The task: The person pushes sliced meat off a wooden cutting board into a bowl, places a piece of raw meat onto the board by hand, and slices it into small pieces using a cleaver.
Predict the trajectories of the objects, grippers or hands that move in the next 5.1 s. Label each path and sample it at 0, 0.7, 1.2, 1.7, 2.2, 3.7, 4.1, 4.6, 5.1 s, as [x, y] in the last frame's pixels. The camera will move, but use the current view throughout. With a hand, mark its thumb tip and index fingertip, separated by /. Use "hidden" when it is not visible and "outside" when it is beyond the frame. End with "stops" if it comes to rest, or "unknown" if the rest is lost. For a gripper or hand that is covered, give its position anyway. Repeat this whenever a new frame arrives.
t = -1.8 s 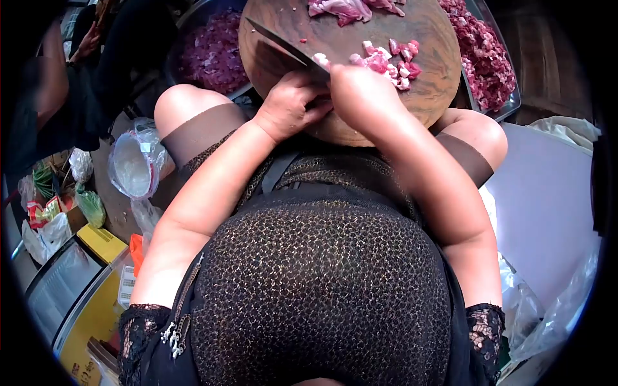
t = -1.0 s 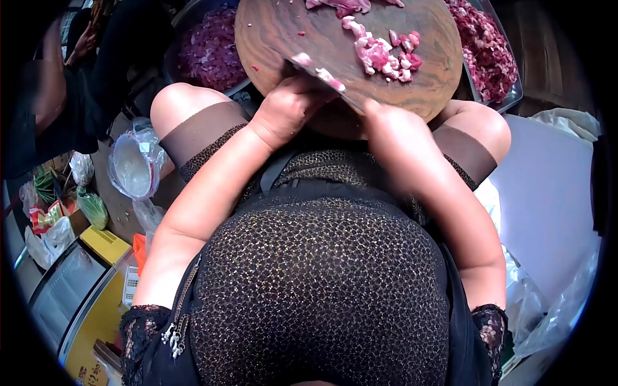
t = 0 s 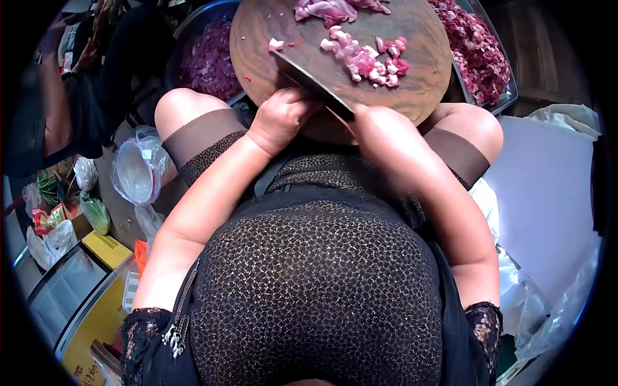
cleaver with wooden handle: [317, 87] [412, 40] [395, 37] [390, 47] [388, 49] [388, 50] stops
wide piece of fatty raw meat: hidden hidden [309, 18] [328, 54] [310, 93] [313, 87] stops
pink strip of raw meat: hidden hidden hidden hidden hidden [297, 38] [292, 77] [279, 87] [283, 92]
left hand: [313, 109]/[319, 102] [319, 36]/[314, 26] [306, 28]/[298, 18] [334, 51]/[329, 44] [318, 92]/[297, 81] [292, 44]/[299, 45] [302, 66]/[290, 63] [300, 67]/[292, 62] [291, 72]/[281, 74]
right hand: [359, 125]/[363, 125] [422, 72]/[421, 79] [404, 67]/[409, 77] [400, 74]/[403, 84] [399, 75]/[402, 84] [399, 78]/[402, 87] [396, 80]/[402, 88] unknown

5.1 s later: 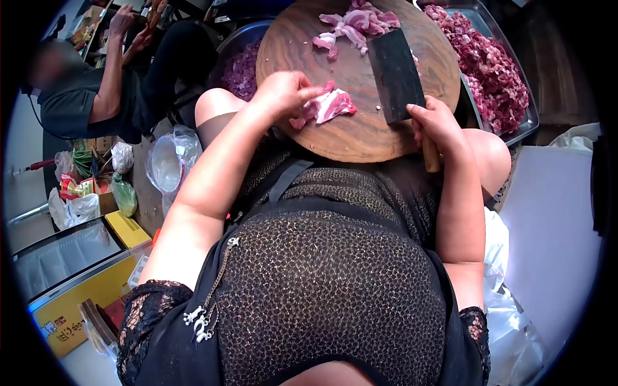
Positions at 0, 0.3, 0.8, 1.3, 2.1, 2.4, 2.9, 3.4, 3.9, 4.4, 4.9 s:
cleaver with wooden handle: [398, 78] [396, 76] [396, 78] [381, 84] [342, 98] [337, 50] [348, 114] [324, 53] [338, 113] [334, 67] [301, 89]
small piece of raw meat: [326, 43] [330, 44] [306, 88] hidden hidden hidden hidden hidden hidden hidden hidden
left hand: [317, 92]/[309, 92] [330, 34]/[328, 19] [307, 91]/[295, 91] [328, 98]/[330, 87] [336, 107]/[340, 92] [336, 107]/[333, 89] [330, 109]/[329, 95] [328, 109]/[323, 92] [326, 111]/[321, 103] [309, 107]/[304, 95] [314, 116]/[315, 103]
right hand: [407, 105]/[411, 110] [405, 104]/[409, 111] [406, 105]/[410, 109] [398, 122]/[399, 126] [373, 137]/[379, 138] [362, 86]/[368, 88] [378, 151]/[384, 147] [343, 84]/[354, 83] [371, 148]/[375, 147] [355, 102]/[366, 101] [336, 116]/[338, 116]

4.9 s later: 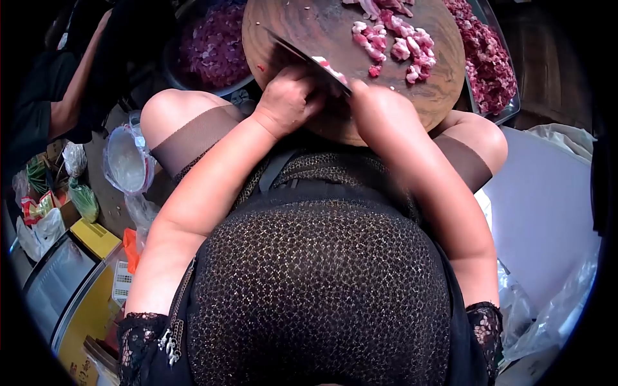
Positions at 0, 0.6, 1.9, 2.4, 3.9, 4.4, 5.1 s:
cleaver with wooden handle: [313, 64] [345, 99] [320, 37] [305, 83] [438, 55] [432, 56] [427, 54]
red meat strip with white fat edge: hidden hidden hidden hidden [365, 48] [349, 69] [349, 69]
thin fatty strip of raw meat: hidden hidden hidden hidden outside outside [328, 43]
left hand: [321, 95]/[325, 80] [316, 101]/[320, 90] [303, 102]/[304, 82] [308, 118]/[316, 105] [369, 50]/[361, 47] outside [314, 53]/[306, 45]
right hand: [360, 100]/[358, 99] [379, 141]/[389, 139] [358, 82]/[364, 78] [339, 115]/[351, 115] [440, 80]/[435, 86] [431, 79]/[430, 86] [430, 79]/[429, 85]

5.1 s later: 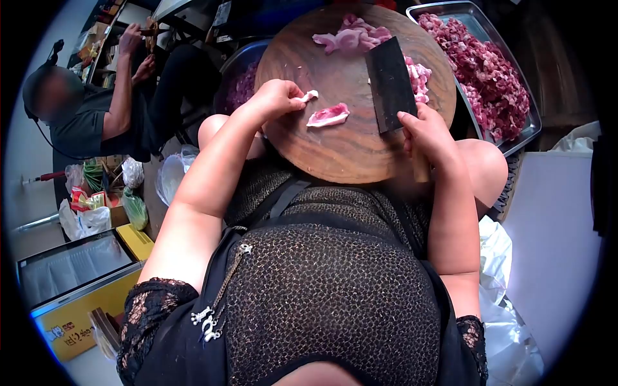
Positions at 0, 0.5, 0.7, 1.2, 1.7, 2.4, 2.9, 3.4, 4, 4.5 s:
cleaver with wooden handle: [392, 88] [394, 90] [393, 89] [394, 89] [396, 84] [394, 88] [394, 91] [394, 87] [389, 88] [329, 113]
thin fatty strip of raw meat: [307, 96] [330, 104] [327, 105] [324, 113] [324, 113] hidden hidden hidden hidden hidden
pink strip of raw meat: hidden hidden hidden hidden [360, 34] [308, 110] [318, 110] stops
short strip of raw meat: [325, 41] [325, 41] [325, 41] [325, 41] [325, 41] [325, 41] [325, 41] [328, 45] [313, 98] [310, 102]
left hand: [305, 105]/[301, 99] [323, 116]/[320, 98] [323, 129]/[321, 105] [322, 139]/[314, 124] [358, 43]/[349, 27] [301, 102]/[296, 96] [323, 95]/[313, 85] [325, 52]/[321, 45] [311, 100]/[306, 86] [310, 109]/[310, 94]
right hand: [398, 112]/[400, 117] [400, 117]/[402, 121] [400, 115]/[402, 120] [400, 115]/[403, 120] [401, 110]/[400, 112] [401, 115]/[402, 119] [400, 119]/[402, 122] [400, 115]/[401, 118] [400, 126]/[402, 125] [357, 148]/[363, 143]

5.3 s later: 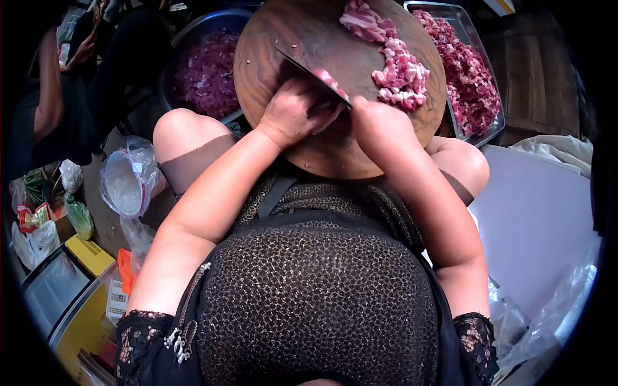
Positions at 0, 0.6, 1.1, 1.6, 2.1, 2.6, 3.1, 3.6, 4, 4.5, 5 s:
cleaver with wooden handle: [315, 77] [359, 110] [345, 95] [323, 92] [389, 105] [338, 119] [329, 96] [334, 124] [287, 77] [362, 117] [319, 128]
left hand: [333, 106]/[332, 89] [326, 122]/[326, 100] [326, 119]/[323, 110] [328, 117]/[331, 105] [326, 126]/[324, 107] [324, 124]/[319, 115] [322, 127]/[316, 118] [309, 128]/[311, 119] [312, 130]/[314, 123] [299, 132]/[300, 105] [295, 121]/[300, 115]
right hand: [363, 114]/[363, 114] [388, 153]/[393, 156] [375, 138]/[380, 134] [366, 132]/[367, 129] [401, 150]/[406, 153] [373, 155]/[380, 157] [361, 136]/[371, 136] [366, 166]/[377, 165] [320, 111]/[331, 112] [384, 163]/[392, 163] [363, 164]/[365, 165]

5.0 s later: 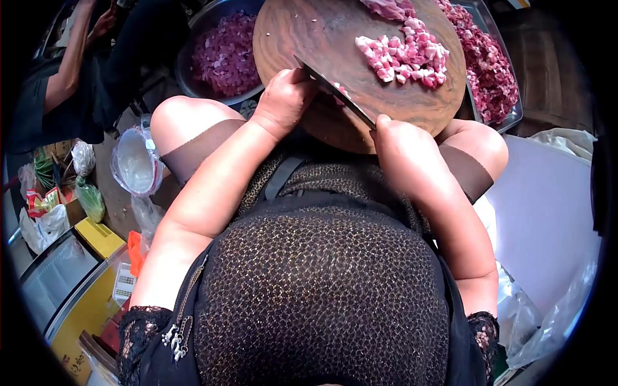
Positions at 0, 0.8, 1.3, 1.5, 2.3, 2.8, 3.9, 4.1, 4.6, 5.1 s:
cleaver with wooden handle: [337, 95] [435, 59] [449, 53] [400, 91] [417, 68] stops
long pale strip of raw meat: hidden hidden hidden hidden outside [384, 93] stops
long pink strip of raw meat: hidden hidden hidden hidden hidden [341, 22] [364, 72] [368, 73] [338, 79] [338, 79]
pink strip of raw meat: hidden hidden hidden hidden hidden hidden [334, 12] [334, 12] [328, 8] [343, 62]
left hand: [313, 92]/[318, 85] [390, 55]/[406, 57] outside [348, 0]/outside outside [361, 25]/[346, 15] [369, 77]/[364, 66] [376, 88]/[370, 75] [316, 8]/[303, 6] [324, 74]/[312, 62]
right hand: [384, 133]/[386, 136] [440, 92]/[438, 100] [450, 86]/[443, 87] [425, 118]/[423, 124] [424, 96]/[421, 100] [423, 96]/[424, 101] [423, 98]/[424, 105] [422, 98]/[424, 109] [422, 97]/[423, 103] [423, 98]/[422, 104]

